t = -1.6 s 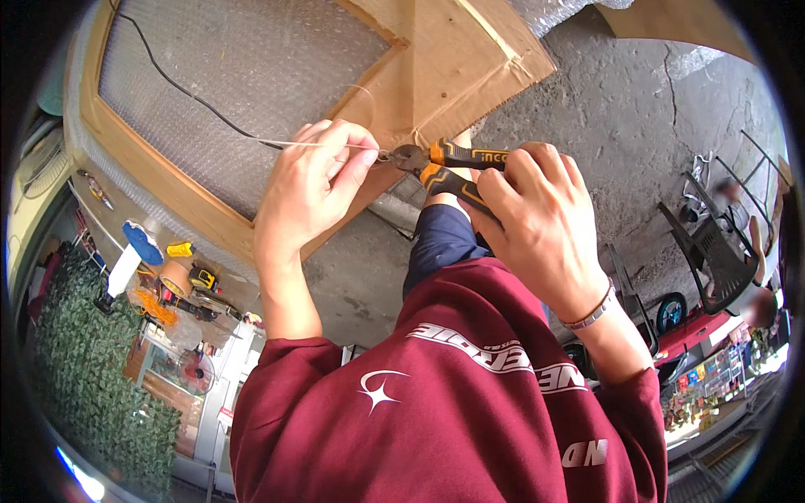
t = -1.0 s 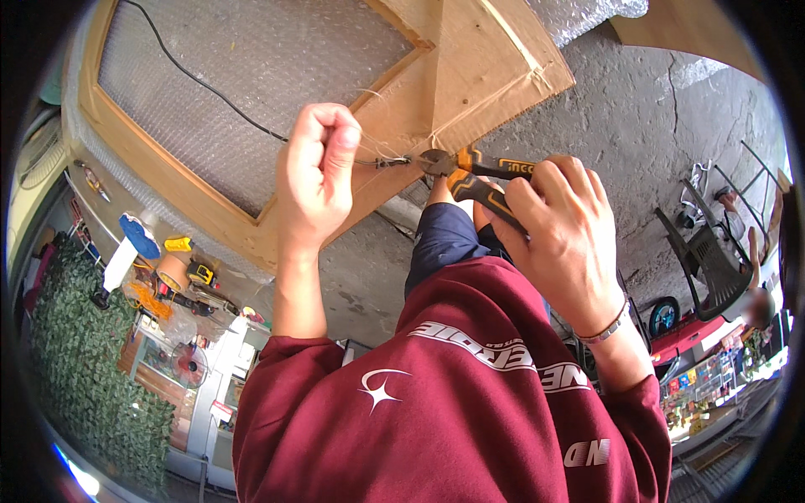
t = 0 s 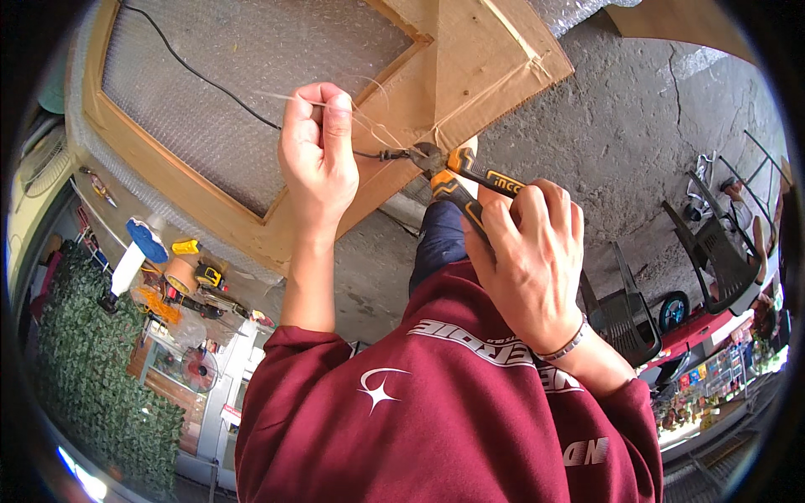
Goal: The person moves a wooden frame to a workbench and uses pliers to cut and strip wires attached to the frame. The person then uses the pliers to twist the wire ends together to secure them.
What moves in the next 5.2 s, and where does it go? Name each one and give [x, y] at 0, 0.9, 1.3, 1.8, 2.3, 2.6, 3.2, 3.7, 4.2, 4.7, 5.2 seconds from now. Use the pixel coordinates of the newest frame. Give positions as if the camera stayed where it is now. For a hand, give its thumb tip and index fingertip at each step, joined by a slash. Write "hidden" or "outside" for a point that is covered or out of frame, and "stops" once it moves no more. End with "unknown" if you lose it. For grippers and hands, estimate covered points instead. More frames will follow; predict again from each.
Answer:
orange and black cutting pliers: [462, 179] [460, 168] [515, 176] [515, 187] [591, 166] [687, 133] hidden hidden hidden hidden hidden
thin pale string: [350, 113] [355, 97] [343, 108] [344, 87] [344, 64] [351, 63] hidden [240, 114] outside hidden hidden
left hand: [339, 100]/[343, 98] [339, 97]/[341, 94] [303, 99]/[317, 96] [410, 90]/[371, 73] [427, 105]/[372, 71] [382, 79]/[378, 82] unknown
right hand: [474, 225]/[486, 198] [458, 201]/[502, 175] [499, 208]/[525, 187] [507, 213]/[512, 207] [585, 191]/[572, 191] [688, 158]/[662, 158] unknown

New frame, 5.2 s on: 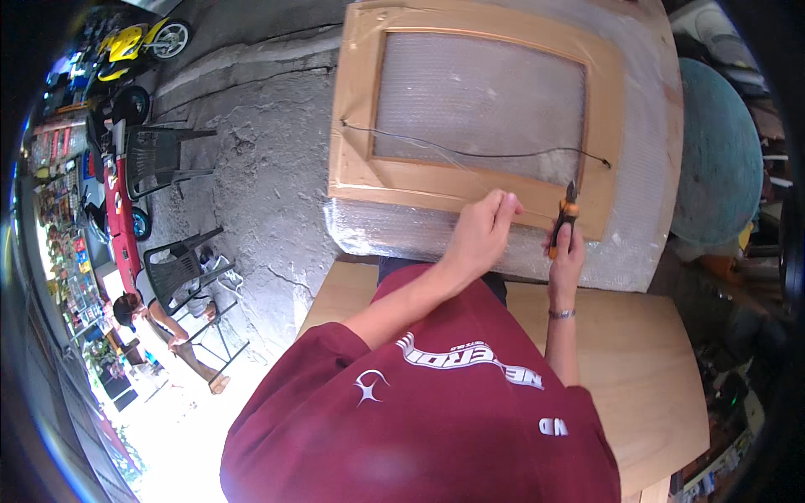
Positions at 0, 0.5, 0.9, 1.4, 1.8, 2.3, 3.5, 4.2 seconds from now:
orange and black cutting pliers: [566, 215] [567, 183] [378, 148] [458, 84] [569, 134] [672, 230] [614, 228] [609, 185]
black hanging cord: [484, 156] [484, 156] [484, 156] [484, 156] [484, 156] [489, 131] [601, 118] [579, 142]
thin pale string: [491, 189] [477, 228] [471, 229] hidden hidden hidden [562, 245] [563, 183]
left hand: [511, 202]/[504, 216] [494, 247]/[483, 247] [484, 245]/[479, 241] [397, 186]/[389, 173] [438, 143]/[446, 145] [458, 132]/[466, 142] [580, 138]/[567, 136] [571, 168]/[572, 166]
right hand: [565, 225]/[552, 224] [553, 192]/[552, 190] [379, 153]/[394, 145] [438, 93]/[441, 96] [549, 125]/[548, 127] [669, 208]/[670, 207] [607, 237]/[620, 239] [610, 202]/[623, 196]

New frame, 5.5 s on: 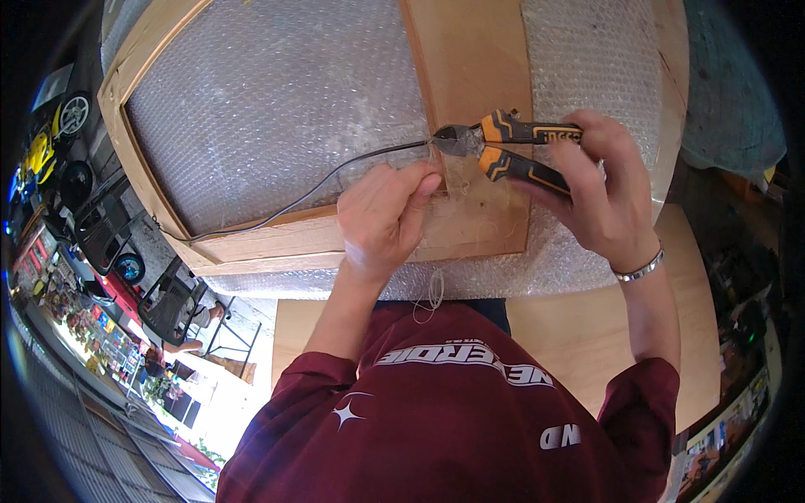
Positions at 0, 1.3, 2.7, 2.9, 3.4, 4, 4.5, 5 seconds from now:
orange and black cutting pliers: [506, 146] [487, 200] [270, 224] [246, 210] [183, 138] [604, 30] [586, 54] [586, 54]
black hanging cord: [337, 170] [320, 192] [208, 231] stops
thin pale string: [436, 166] [291, 257] [157, 313] [180, 316] [221, 305] [227, 293] [219, 279] [159, 232]
left hand: [430, 174]/[427, 171] [263, 276]/[276, 284] [99, 311]/[126, 339] [111, 313]/[141, 343] [139, 320]/[166, 341] [143, 299]/[165, 321] [137, 297]/[162, 322] [104, 250]/[128, 269]
right hand: [525, 184]/[546, 143] [479, 244]/[524, 232] [299, 266]/[317, 251] [271, 239]/[284, 214] [179, 202]/[220, 173] [594, 50]/[624, 57] [233, 240]/[238, 239] [361, 334]/[372, 338]

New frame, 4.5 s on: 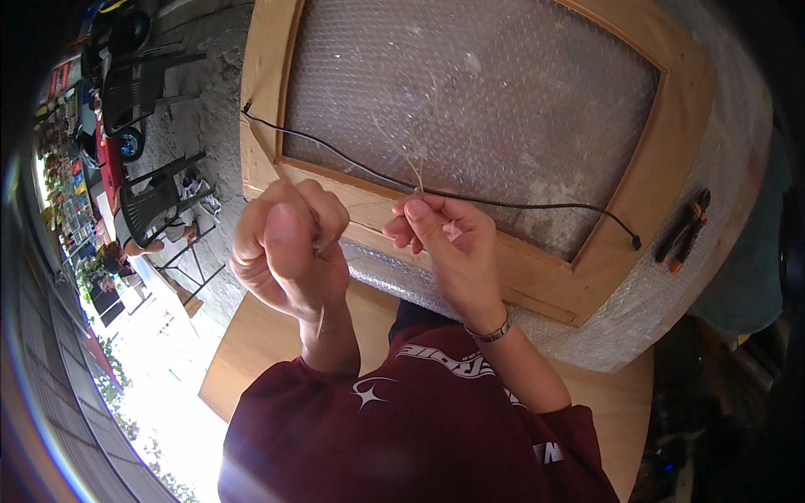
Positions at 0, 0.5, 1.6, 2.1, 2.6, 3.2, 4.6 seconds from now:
orange and black cutting pliers: [687, 226] [687, 226] [687, 226] [687, 226] [689, 225] [630, 286] [625, 284]
thin pale string: [330, 226] [285, 132] [472, 242] [563, 326] [606, 242] [607, 229] [620, 215]
left hand: [282, 201]/[289, 253] [221, 96]/[234, 145] [490, 257]/[459, 256] [583, 290]/[553, 314] [626, 240]/[618, 229] [627, 228]/[613, 225] [641, 228]/[626, 228]
right hand: [412, 205]/[399, 203] [552, 351]/[533, 356] [513, 330]/[523, 318] [570, 350]/[577, 342] [674, 240]/[693, 238] [614, 302]/[629, 311] [608, 295]/[618, 308]

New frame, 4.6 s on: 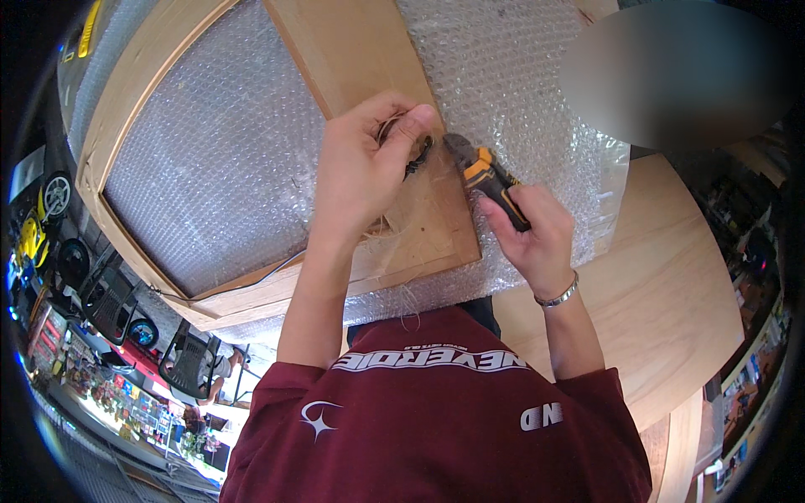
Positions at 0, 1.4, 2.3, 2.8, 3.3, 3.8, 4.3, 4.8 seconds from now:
orange and black cutting pliers: [489, 179] [546, 153] stops
thin pale string: [390, 128] [474, 453] [730, 341] [764, 228] [775, 163] hidden [690, 17] hidden
left hand: [428, 114]/[422, 126] [130, 452]/[167, 455] [706, 365]/[709, 342] [773, 201]/[766, 215] unknown
right hand: [482, 204]/[511, 207] [491, 416]/[492, 407] [734, 352]/[735, 350] [757, 242]/[754, 238] [773, 166]/[768, 149] unknown

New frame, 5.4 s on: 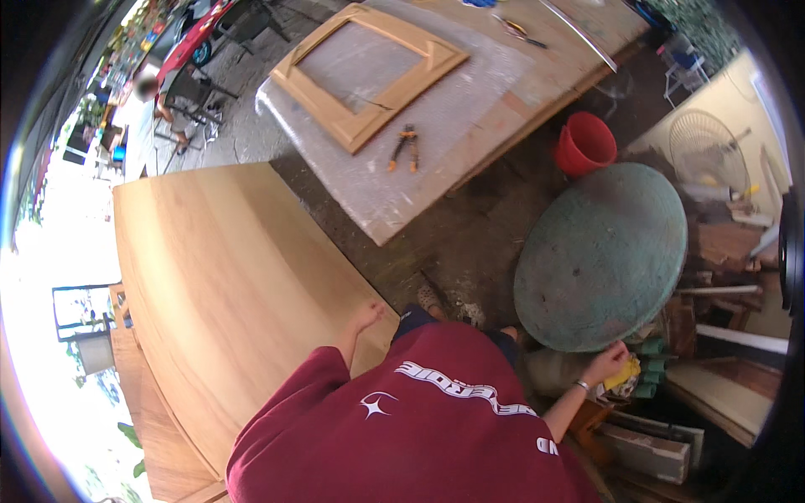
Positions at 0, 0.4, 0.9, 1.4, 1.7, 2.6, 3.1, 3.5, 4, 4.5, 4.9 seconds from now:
black hanging cord: [346, 94] [346, 94] [346, 94] [346, 94] [323, 89] stops
left hand: [380, 305]/[381, 308] [342, 271]/[348, 273] [309, 251]/[310, 251] [364, 116]/[367, 106] [376, 123]/[378, 116] [377, 123]/[377, 118] [377, 124]/[377, 118] [375, 121]/[374, 108] stops
right hand: [617, 338]/[614, 337] [466, 215]/[469, 218] [393, 161]/[414, 143] [395, 141]/[402, 133] [394, 119]/[393, 118] [394, 120]/[391, 126] [395, 120]/[391, 127] [398, 108]/[400, 113] [251, 27]/[266, 35] [235, 14]/[257, 19] [252, 1]/[262, 7]

